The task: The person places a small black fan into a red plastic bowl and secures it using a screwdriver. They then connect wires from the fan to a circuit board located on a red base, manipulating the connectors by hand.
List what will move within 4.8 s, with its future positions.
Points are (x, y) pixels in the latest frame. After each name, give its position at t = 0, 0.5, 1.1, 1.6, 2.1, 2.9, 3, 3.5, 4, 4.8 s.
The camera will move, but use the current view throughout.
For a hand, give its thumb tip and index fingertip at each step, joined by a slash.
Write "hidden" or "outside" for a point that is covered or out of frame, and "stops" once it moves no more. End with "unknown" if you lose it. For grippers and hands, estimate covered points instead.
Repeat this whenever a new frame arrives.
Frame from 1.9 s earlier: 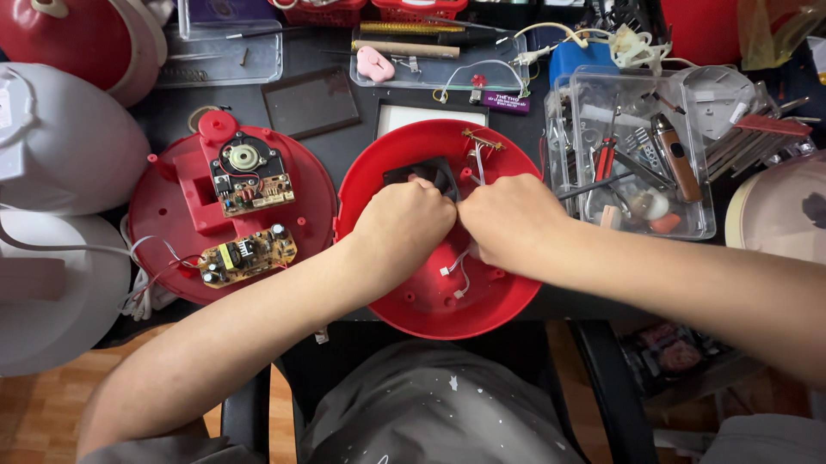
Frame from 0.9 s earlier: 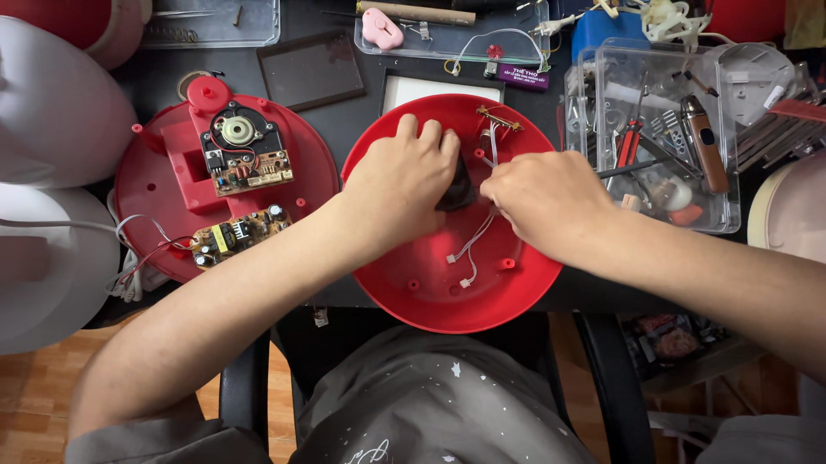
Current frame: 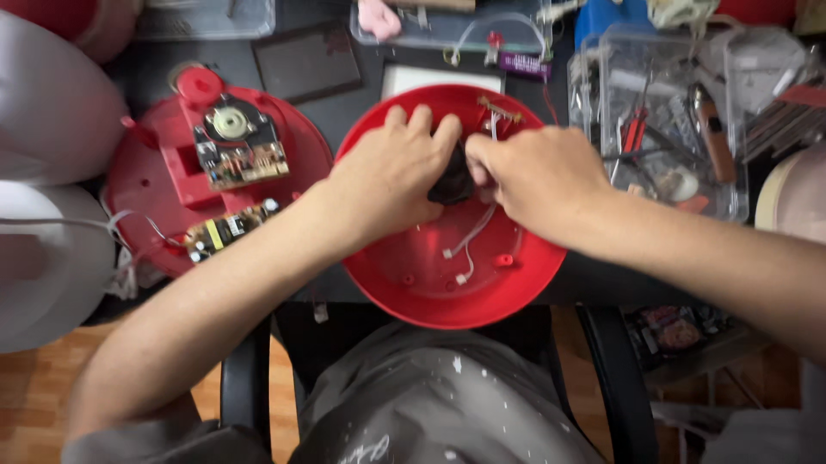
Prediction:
right hand: (491, 198)/(490, 175) (491, 199)/(482, 177) (491, 208)/(500, 199) (498, 198)/(491, 184) (493, 198)/(487, 180) (486, 197)/(479, 172) (488, 194)/(480, 170) (486, 196)/(479, 175) stops

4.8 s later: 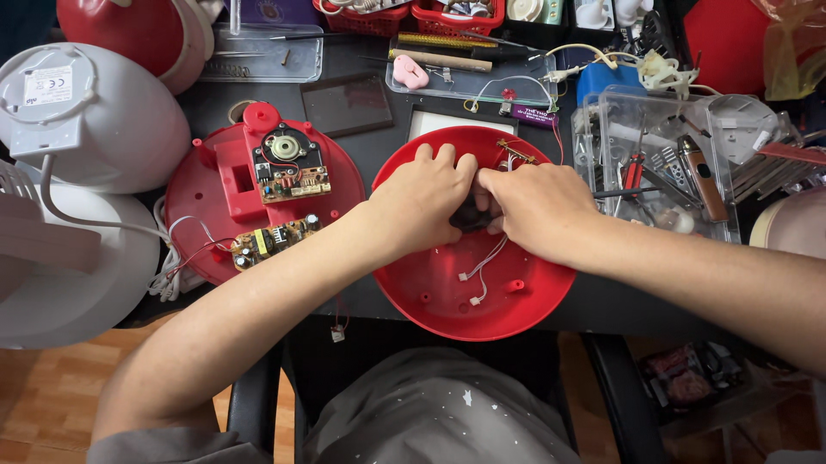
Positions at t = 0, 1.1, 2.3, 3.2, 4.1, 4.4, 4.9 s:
black screwdriver: (603, 195) (605, 199) (618, 201) (615, 200) (606, 200) stops
right hand: (500, 224)/(497, 206) (505, 233)/(521, 220) (512, 233)/(516, 228) (513, 228)/(519, 220) (505, 221)/(512, 213) stops

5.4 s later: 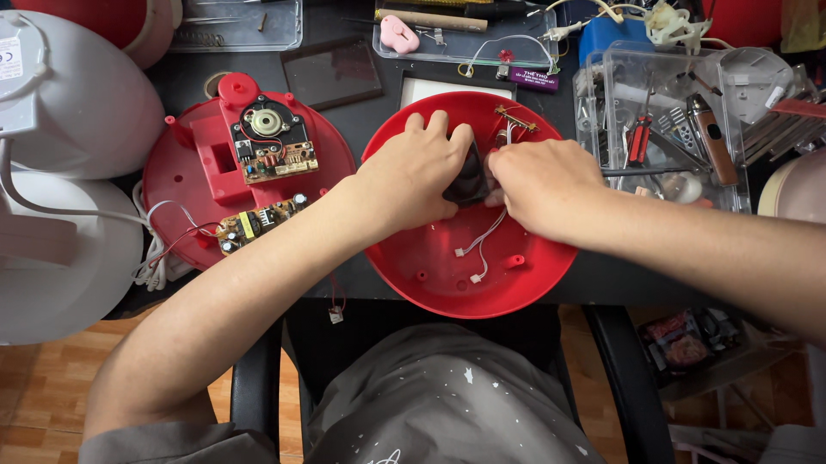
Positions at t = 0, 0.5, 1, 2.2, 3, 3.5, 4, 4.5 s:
black screwdriver: (610, 173) (611, 171) (610, 169) (633, 160) (632, 160) (605, 145) (571, 126) (551, 123)
right hand: (506, 188)/(514, 184) (503, 185)/(516, 187) (495, 198)/(509, 190) (524, 188)/(523, 183) (520, 187)/(521, 185) (594, 157)/(564, 154) (558, 127)/(567, 103) (530, 141)/(542, 116)

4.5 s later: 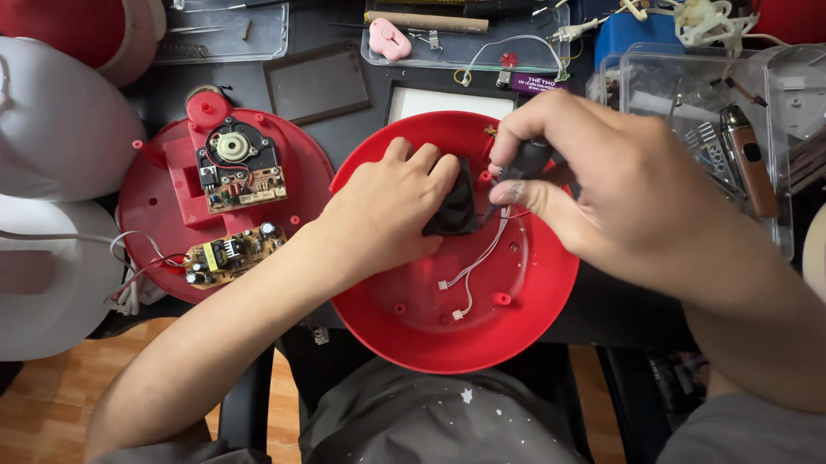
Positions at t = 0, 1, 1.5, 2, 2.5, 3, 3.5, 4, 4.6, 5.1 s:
black screwdriver: (519, 171) (497, 178) (493, 191) (488, 202) (492, 222) (481, 223) (480, 221) (484, 222) (487, 219) (493, 201)
right hand: (495, 190)/(507, 163) (484, 202)/(485, 179) (487, 204)/(483, 195) (490, 209)/(481, 209) (513, 219)/(496, 235) (493, 227)/(468, 200) (514, 227)/(452, 191) (506, 231)/(471, 188) (525, 227)/(484, 190) (474, 222)/(529, 191)

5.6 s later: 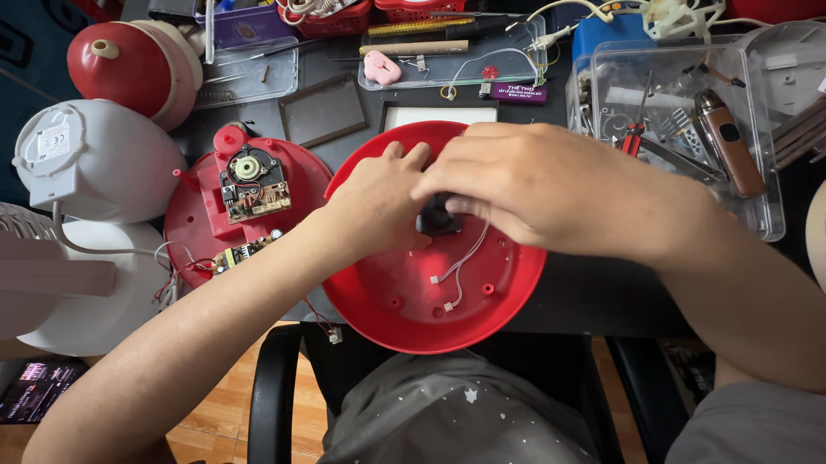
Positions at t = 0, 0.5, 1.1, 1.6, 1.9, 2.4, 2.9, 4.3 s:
black screwdriver: (444, 204) (441, 203) (443, 202) (445, 197) (444, 197) (448, 201) (448, 204) (531, 138)
right hand: (456, 204)/(423, 194) (469, 196)/(452, 191) (460, 195)/(476, 194) (443, 213)/(481, 195) (445, 204)/(481, 196) (480, 187)/(443, 190) (491, 181)/(451, 191) (534, 135)/(528, 108)

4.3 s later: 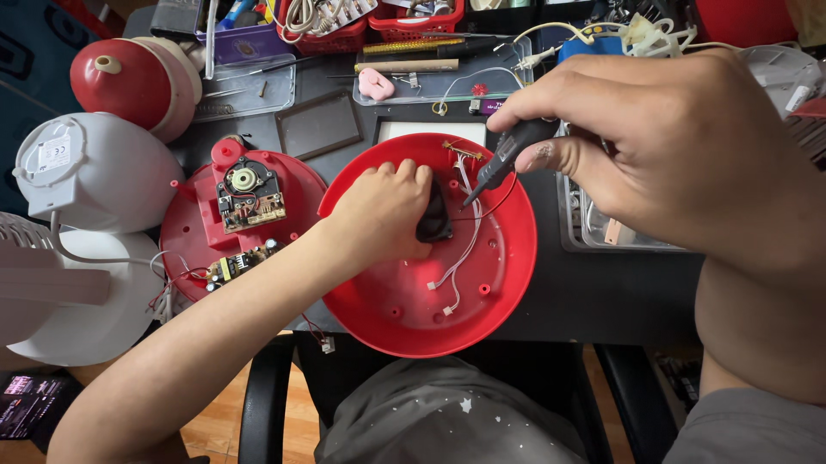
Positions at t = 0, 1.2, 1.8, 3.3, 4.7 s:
black screwdriver: (508, 155) (512, 154) (513, 153) (519, 146) (516, 115)
left hand: (428, 254)/(415, 189) (428, 262)/(414, 198) (430, 263)/(416, 196) (453, 253)/(425, 144) (266, 294)/(228, 245)
right hand: (512, 152)/(505, 128) (514, 156)/(505, 126) (517, 156)/(505, 122) (518, 145)/(510, 110) (517, 93)/(523, 44)

